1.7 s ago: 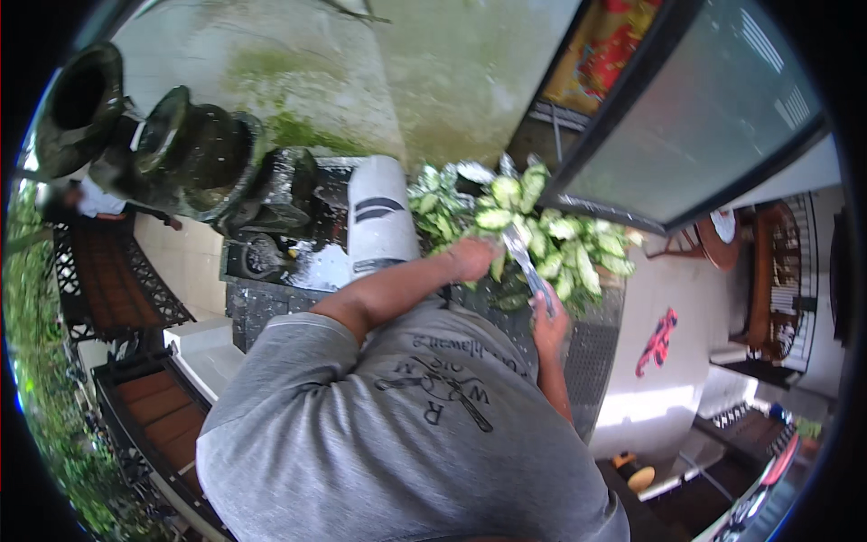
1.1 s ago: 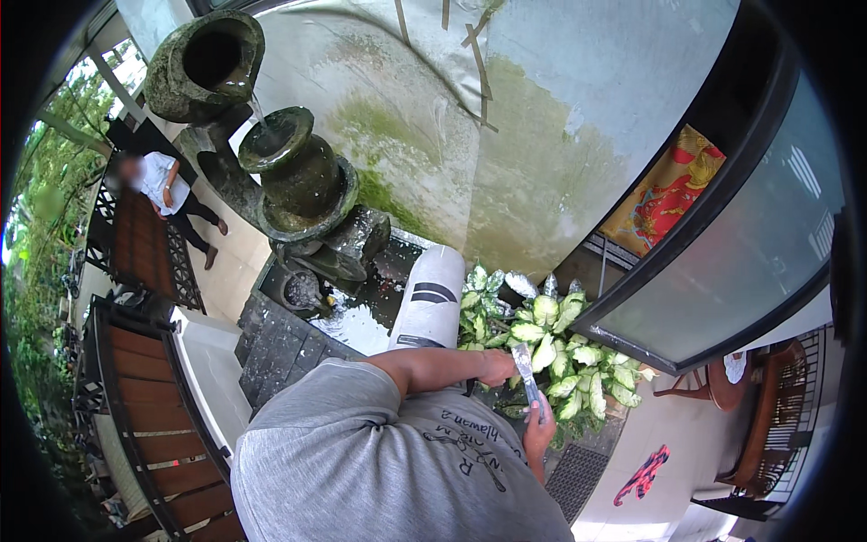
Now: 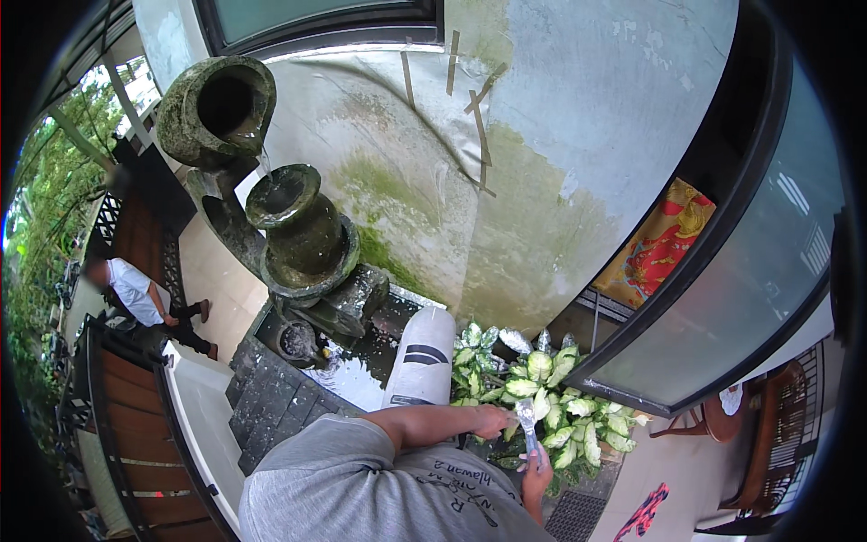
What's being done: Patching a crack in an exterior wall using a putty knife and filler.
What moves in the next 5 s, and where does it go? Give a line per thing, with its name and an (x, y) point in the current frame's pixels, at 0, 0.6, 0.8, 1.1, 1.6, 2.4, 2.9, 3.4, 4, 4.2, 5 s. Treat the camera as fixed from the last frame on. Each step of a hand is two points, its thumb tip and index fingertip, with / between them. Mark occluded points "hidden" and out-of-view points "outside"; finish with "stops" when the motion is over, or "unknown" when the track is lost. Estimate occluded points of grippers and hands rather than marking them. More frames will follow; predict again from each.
left hand: (496, 436)/(515, 422) (497, 434)/(517, 416) (497, 435)/(518, 419) (498, 436)/(513, 422) (500, 431)/(513, 418) (500, 430)/(520, 419) (500, 431)/(520, 422) (498, 433)/(511, 421) (495, 437)/(508, 427) (487, 439)/(499, 429) (486, 441)/(490, 434)
right hand: (534, 451)/(535, 443) (539, 451)/(537, 445) (534, 450)/(531, 444) (539, 449)/(536, 441) (540, 446)/(541, 439) (546, 451)/(550, 444) (547, 453)/(554, 446) (538, 449)/(543, 441) (538, 449)/(542, 442) (539, 446)/(543, 438) (547, 447)/(549, 441)

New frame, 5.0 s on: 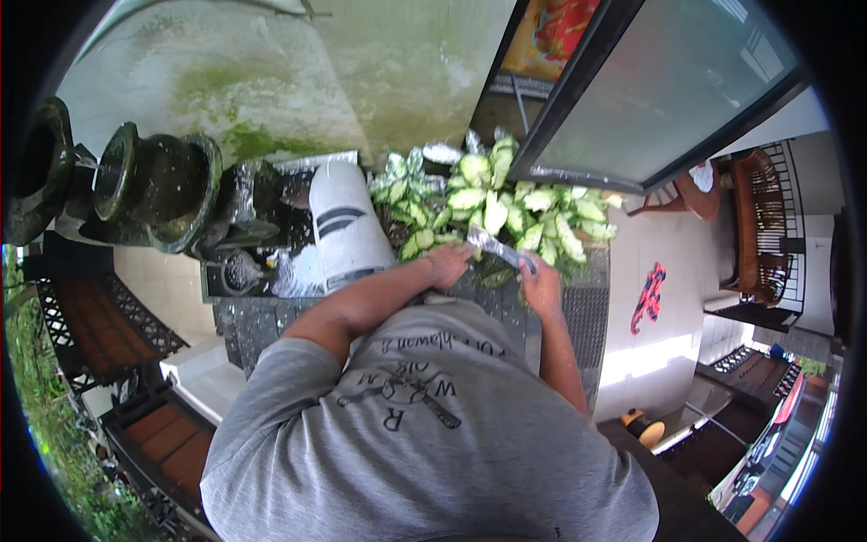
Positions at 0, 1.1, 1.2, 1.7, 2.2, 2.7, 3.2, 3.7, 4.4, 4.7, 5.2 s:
metal putty knife with dark handle: (501, 251) outside outside hidden hidden hidden hidden hidden (481, 180) (483, 230) (491, 244)
left hand: (461, 275)/(463, 266) (471, 265)/(466, 259) (474, 264)/(469, 258) (468, 252)/(467, 251) (475, 247)/(470, 247) (475, 248)/(470, 246) (479, 246)/(472, 244) (482, 241)/(476, 235) (473, 250)/(468, 245) (464, 266)/(457, 261) (460, 270)/(450, 265)
right hand: (525, 264)/(526, 256) outside unknown

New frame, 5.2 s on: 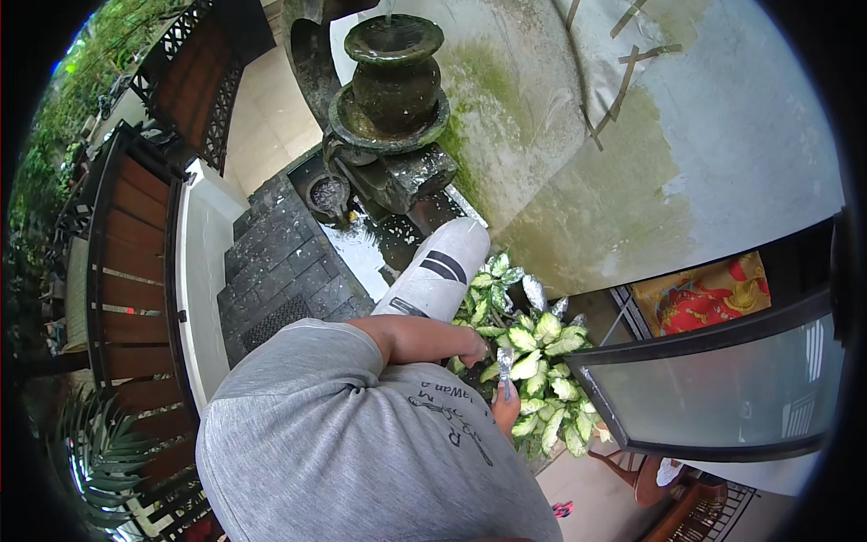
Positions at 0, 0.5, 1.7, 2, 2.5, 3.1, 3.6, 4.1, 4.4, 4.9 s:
metal putty knife with dark handle: (505, 374) (514, 364) (502, 331) (501, 328) (509, 326) (522, 317) (521, 322) (517, 322) (521, 330) (558, 266)
left hand: (467, 368)/(464, 358) (511, 363)/(507, 367) (513, 339)/(503, 338) (513, 338)/(503, 337) (519, 334)/(511, 333) (533, 326)/(523, 326) (532, 330)/(526, 327) (530, 331)/(520, 329) (531, 338)/(520, 338) (552, 272)/(559, 255)
right hand: (503, 382)/(501, 381) (507, 373)/(504, 370) (461, 438)/(463, 442) (471, 410)/(469, 419) (593, 314)/(607, 316) (755, 182)/(810, 155) (758, 192)/(810, 153) (759, 172)/(807, 137) (760, 177)/(806, 138) unknown

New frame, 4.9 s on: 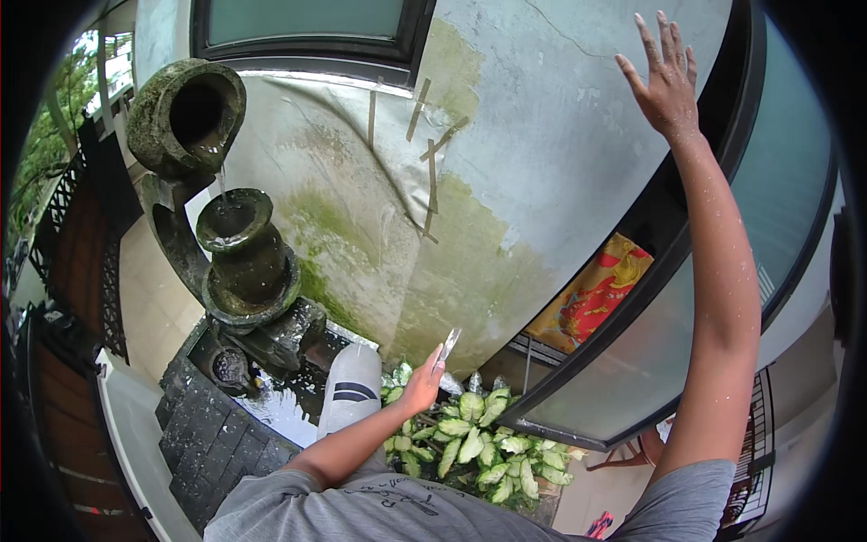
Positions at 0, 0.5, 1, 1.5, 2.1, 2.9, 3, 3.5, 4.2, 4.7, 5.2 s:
metal putty knife with dark handle: (443, 355) (413, 105) (417, 61) (422, 75) (421, 12) (430, 43) (428, 61) stops
left hand: (441, 363)/(439, 345) (415, 125)/(412, 96) (417, 75)/(416, 54) (421, 86)/(422, 66) (425, 26)/(423, 10) (428, 59)/(427, 37) (428, 76)/(427, 53) (424, 80)/(422, 59) (425, 80)/(422, 59) (421, 90)/(419, 67) (423, 79)/(423, 55)

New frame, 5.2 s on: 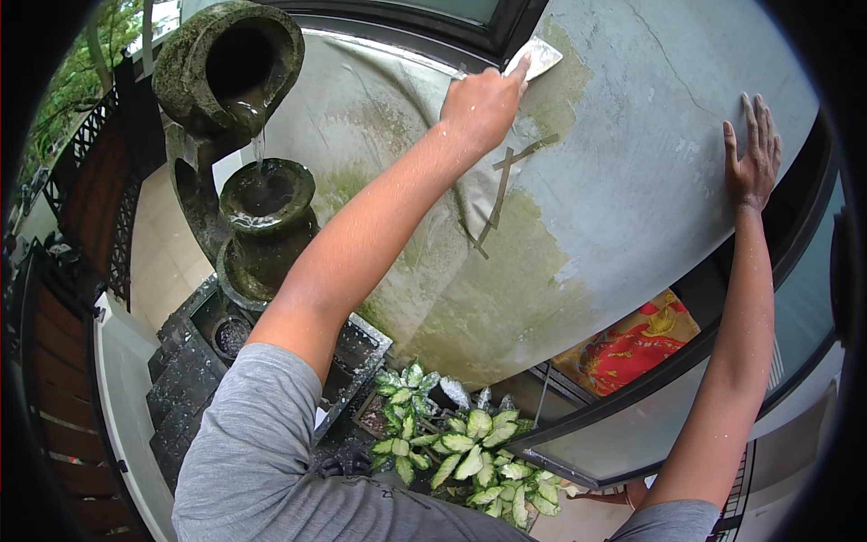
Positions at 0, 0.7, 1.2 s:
metal putty knife with dark handle: (524, 68) (531, 48) (537, 45)
left hand: (520, 82)/(523, 55) (529, 70)/(529, 43) (537, 68)/(536, 39)

